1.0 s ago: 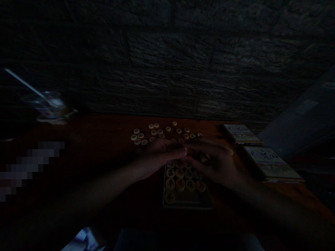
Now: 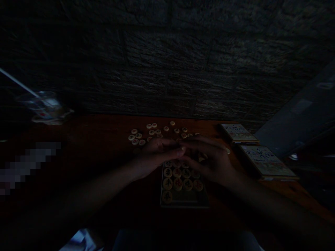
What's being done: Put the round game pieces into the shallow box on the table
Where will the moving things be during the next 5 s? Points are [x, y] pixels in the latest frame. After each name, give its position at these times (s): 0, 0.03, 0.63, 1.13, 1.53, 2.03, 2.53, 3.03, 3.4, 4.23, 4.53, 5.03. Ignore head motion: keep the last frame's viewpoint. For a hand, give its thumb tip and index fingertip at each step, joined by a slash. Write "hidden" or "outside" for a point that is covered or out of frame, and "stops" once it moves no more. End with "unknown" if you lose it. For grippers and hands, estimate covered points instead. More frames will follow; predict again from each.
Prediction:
left hand: [186, 151]/[188, 150] [186, 152]/[189, 150] [182, 144]/[183, 143] [185, 152]/[184, 144] [184, 150]/[183, 141] [182, 148]/[185, 140] [180, 143]/[182, 140] [182, 148]/[185, 145] [185, 153]/[185, 144] [183, 145]/[183, 138] [182, 144]/[183, 136] [180, 142]/[180, 140]
right hand: [183, 158]/[178, 145] [183, 158]/[178, 145] [182, 151]/[180, 140] [181, 149]/[180, 147] [181, 150]/[179, 144] [183, 145]/[180, 144] [182, 148]/[182, 142] [179, 155]/[183, 146] [183, 146]/[182, 146] [185, 148]/[183, 137] [185, 147]/[184, 138] [184, 149]/[183, 140]

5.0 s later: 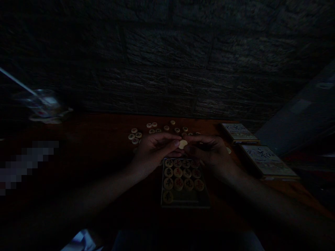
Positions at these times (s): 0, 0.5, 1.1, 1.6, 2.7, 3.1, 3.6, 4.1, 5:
round wooden game piece with black character: [183, 144] [185, 147] [182, 144] [184, 147] [180, 141] [183, 144] [181, 143] [182, 143] [174, 180]
left hand: [182, 141]/[182, 139] [187, 152]/[186, 141] [185, 149]/[184, 142] [186, 152]/[188, 144] [183, 145]/[181, 138] [185, 150]/[184, 143] [182, 148]/[180, 142] [182, 145]/[179, 136] [172, 134]/[176, 133]
right hand: [186, 148]/[185, 139] [184, 144]/[183, 145] [182, 153]/[181, 143] [181, 153]/[182, 145] [185, 144]/[182, 140] [183, 149]/[180, 145] [182, 148]/[181, 141] [183, 151]/[181, 140] [180, 190]/[171, 178]

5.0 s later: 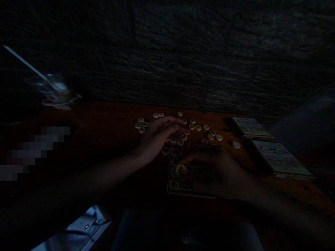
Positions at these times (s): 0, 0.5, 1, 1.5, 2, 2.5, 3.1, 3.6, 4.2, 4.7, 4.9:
round wooden game piece with black character: [181, 170] [173, 183] stops
round wooden game piece with red character: [206, 128] [206, 128] [206, 128] [206, 128] [206, 128] [206, 128] [206, 128] [206, 128] [205, 127] [192, 131] [190, 133]
left hand: [181, 125]/[185, 123] [183, 126]/[185, 125] [182, 126]/[185, 127] [174, 119]/[179, 120] [158, 113]/[162, 118] [160, 116]/[153, 125] [160, 118]/[149, 126] [160, 117]/[151, 125] [167, 117]/[159, 126] [190, 134]/[188, 131] [191, 135]/[189, 132]
right hand: [186, 180]/[178, 168] [177, 189]/[170, 187] [183, 191]/[173, 194] [189, 168]/[183, 169] [215, 118]/[211, 117] [211, 124]/[205, 121] [220, 120]/[217, 124] [213, 128]/[207, 126] [206, 127]/[205, 128] [193, 132]/[187, 129] [192, 135]/[187, 127]

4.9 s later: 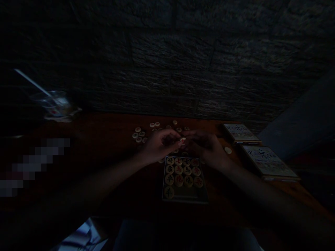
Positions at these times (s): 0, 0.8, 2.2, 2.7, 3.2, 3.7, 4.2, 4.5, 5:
left hand: [184, 143]/[182, 140] [187, 148]/[188, 140] [186, 144]/[186, 133] [189, 148]/[190, 136] [187, 150]/[190, 136] [188, 146]/[189, 134] [185, 142]/[188, 138] [187, 145]/[188, 137] [189, 149]/[191, 135]
right hand: [184, 143]/[180, 136] [183, 141]/[185, 144] [182, 142]/[182, 138] [183, 142]/[184, 143] [182, 145]/[185, 143] [183, 144]/[182, 139] [181, 145]/[182, 143] stops

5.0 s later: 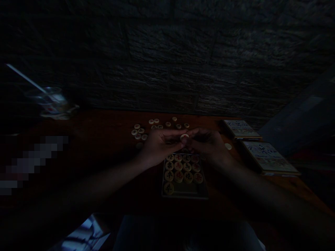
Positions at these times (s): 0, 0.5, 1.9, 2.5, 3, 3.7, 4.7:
left hand: [189, 145]/[190, 131] [186, 137]/[188, 131] [185, 136]/[185, 130] [188, 140]/[189, 132] [187, 138]/[188, 130] [191, 145]/[192, 134] [185, 134]/[187, 134]

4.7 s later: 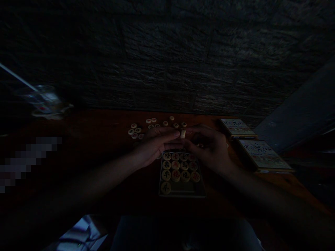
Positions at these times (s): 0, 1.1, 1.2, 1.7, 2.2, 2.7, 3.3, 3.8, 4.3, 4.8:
left hand: [182, 133]/[184, 133] [185, 140]/[187, 143] [184, 140]/[187, 143] [185, 142]/[185, 146] [187, 142]/[184, 147] [186, 141]/[185, 145] [186, 142]/[185, 144] stops
right hand: [183, 141]/[182, 132] [181, 148]/[177, 136] [181, 149]/[177, 137] [181, 149]/[178, 137] [183, 148]/[178, 136] [182, 147]/[178, 137] [180, 149]/[178, 138] stops

